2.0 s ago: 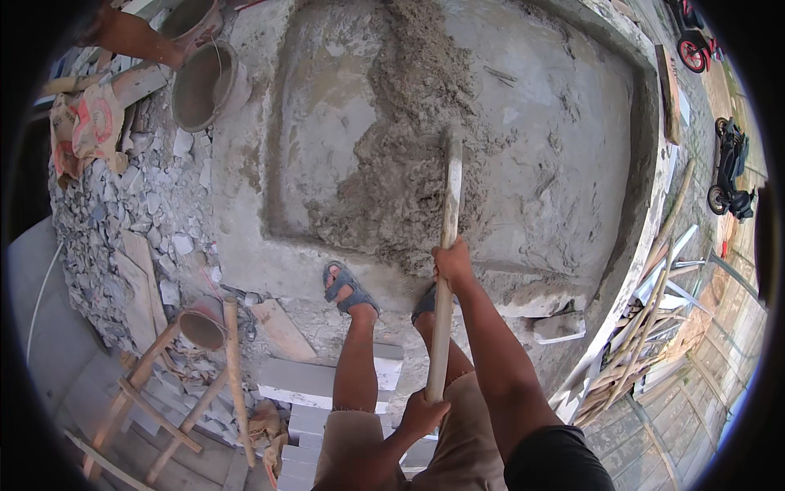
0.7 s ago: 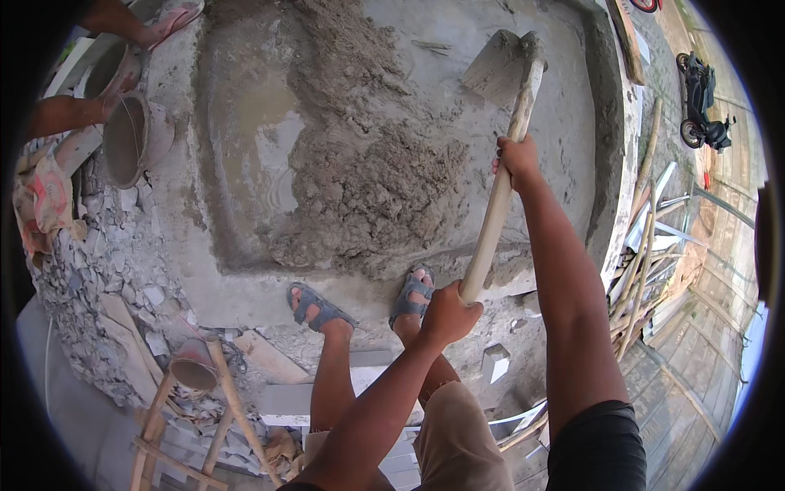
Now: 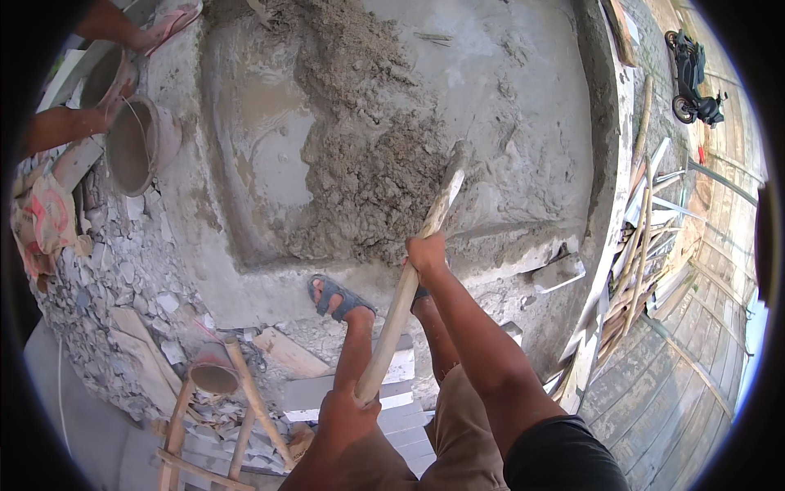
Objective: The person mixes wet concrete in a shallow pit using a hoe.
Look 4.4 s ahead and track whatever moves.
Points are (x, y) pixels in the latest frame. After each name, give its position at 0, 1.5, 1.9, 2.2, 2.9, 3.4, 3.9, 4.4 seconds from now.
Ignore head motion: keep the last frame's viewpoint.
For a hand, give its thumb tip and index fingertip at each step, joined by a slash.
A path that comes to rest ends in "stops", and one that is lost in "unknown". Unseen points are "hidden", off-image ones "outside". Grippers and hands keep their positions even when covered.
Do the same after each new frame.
wooden-handled hoe: (423, 239) (368, 281) (416, 285) (524, 247) (371, 285) (370, 288) (383, 262) (354, 188)
left hand: (377, 402)/(360, 387) (248, 398)/(246, 377) (253, 406)/(253, 388) (467, 343)/(454, 325) (287, 406)/(274, 383) (225, 411)/(221, 399) (387, 433)/(381, 427) (386, 377)/(380, 383)
right hand: (411, 241)/(425, 236) (351, 274)/(371, 277) (361, 299)/(387, 293) (523, 225)/(522, 227) (373, 264)/(382, 267) (289, 312)/(309, 305) (366, 289)/(373, 287) (341, 216)/(348, 210)

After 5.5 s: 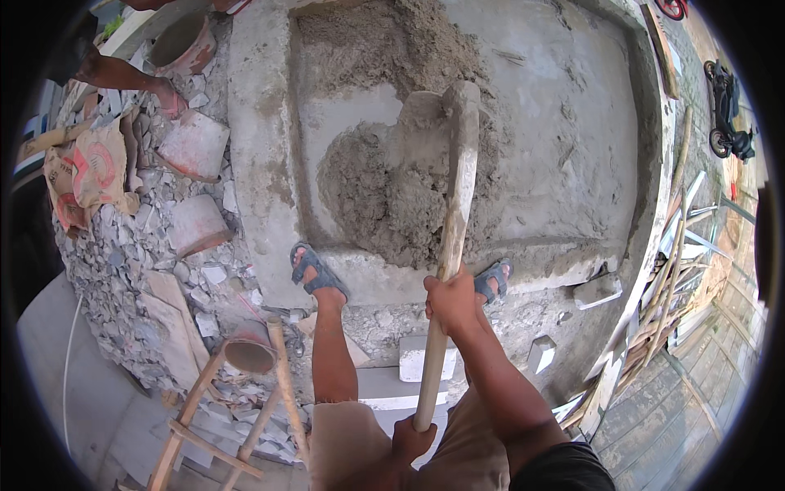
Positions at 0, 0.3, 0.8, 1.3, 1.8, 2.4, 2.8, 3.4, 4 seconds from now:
wooden-handled hoe: (455, 233) (449, 180) (406, 184) (456, 266) (460, 273) (419, 280) (522, 200) (446, 219) (461, 263)
left hand: (435, 424)/(427, 421) (453, 356)/(443, 362) (454, 381)/(447, 388) (460, 437)/(450, 435) (389, 376)/(381, 360) (310, 429)/(302, 420) (458, 326)/(445, 315) (430, 413)/(420, 412) (461, 444)/(450, 439)
right hand: (430, 279)/(439, 269) (434, 188)/(438, 193) (396, 230)/(404, 222) (443, 296)/(448, 292) (468, 241)/(470, 245) (388, 291)/(388, 293) (523, 172)/(527, 175) (423, 250)/(431, 245) (444, 299)/(453, 292)

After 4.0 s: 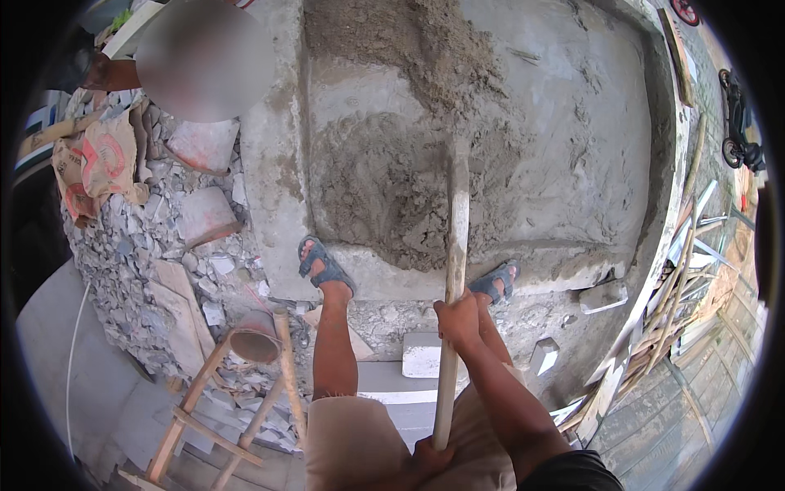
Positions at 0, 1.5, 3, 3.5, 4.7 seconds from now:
wooden-handled hoe: (456, 264) (424, 312) (468, 145) (453, 218) (541, 211)
left hand: (453, 443)/(442, 438) (295, 418)/(291, 408) (420, 344)/(409, 333) (432, 416)/(422, 403) (484, 322)/(471, 304)
right hand: (438, 300)/(448, 293) (379, 322)/(381, 326) (444, 158)/(448, 158) (427, 259)/(435, 254) (540, 183)/(544, 186)

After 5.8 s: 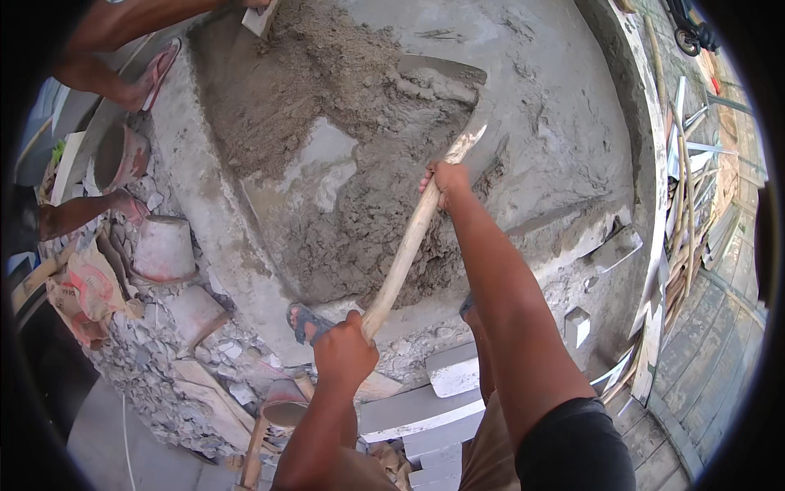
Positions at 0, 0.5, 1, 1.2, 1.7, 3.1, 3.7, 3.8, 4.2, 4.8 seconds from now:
wooden-handled hoe: (429, 199) (397, 286) (454, 242) (380, 317) (405, 190) (338, 208) (436, 174) (436, 218) (483, 261) (497, 281)
left hand: (370, 343)/(357, 329) (333, 452)/(321, 442) (409, 406)/(392, 384) (338, 465)/(326, 446) (367, 408)/(361, 396) (447, 375)/(443, 378) (437, 381)/(428, 367) (415, 399)/(406, 385) (418, 457)/(408, 442) (443, 421)/(429, 405)
right hand: (428, 164)/(427, 169) (380, 302)/(401, 292) (452, 207)/(458, 206) (385, 287)/(397, 279) (369, 215)/(393, 198) (329, 208)/(344, 188) (417, 170)/(432, 161) (407, 198)/(419, 195) (451, 275)/(469, 265) (489, 247)/(501, 244)

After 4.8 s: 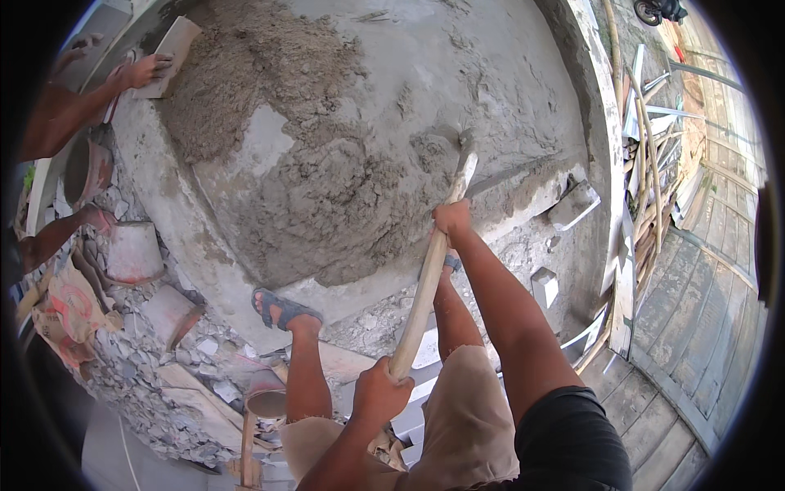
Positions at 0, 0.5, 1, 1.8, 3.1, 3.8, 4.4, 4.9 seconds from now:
wooden-handled hoe: (440, 239) (365, 298) (509, 202) (333, 315) (361, 266) (374, 258) (361, 272) (365, 212)
left hand: (405, 382)/(389, 367) (291, 460)/(287, 444) (466, 323)/(452, 313) (254, 451)/(245, 439) (413, 441)/(403, 432) (473, 416)/(468, 414) (468, 420)/(460, 418) (396, 382)/(388, 371)
right hand: (432, 210)/(444, 206) (326, 327)/(356, 315) (501, 181)/(499, 184) (314, 316)/(323, 316) (346, 285)/(355, 265) (364, 293)/(372, 267) (358, 291)/(365, 267) (351, 200)/(362, 186)

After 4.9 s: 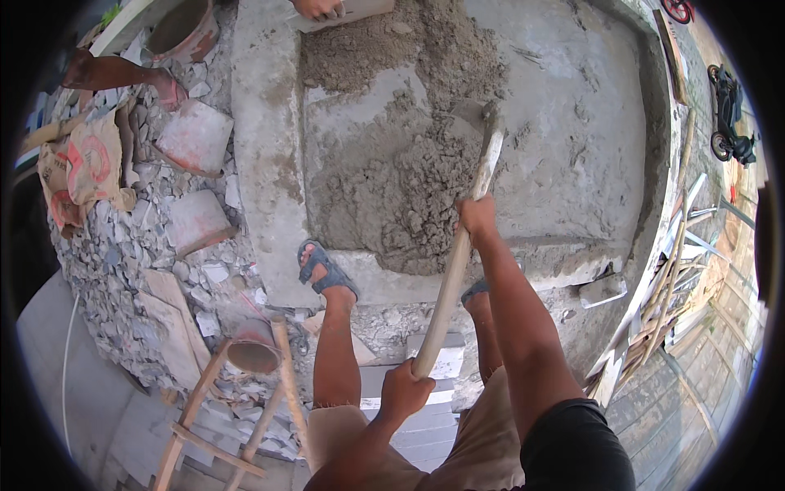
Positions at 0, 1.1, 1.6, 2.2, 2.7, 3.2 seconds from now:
wooden-handled hoe: (469, 221) (536, 229) (441, 299) (484, 212) (443, 277) (416, 204)
left hand: (430, 385)/(422, 372) (458, 402)/(450, 388) (307, 434)/(302, 420) (440, 373)/(427, 361) (431, 446)/(417, 437) (434, 392)/(425, 391)
right hand: (456, 205)/(466, 197) (519, 229)/(526, 222) (405, 312)/(428, 299) (476, 190)/(480, 189) (428, 286)/(438, 275) (402, 203)/(416, 191)

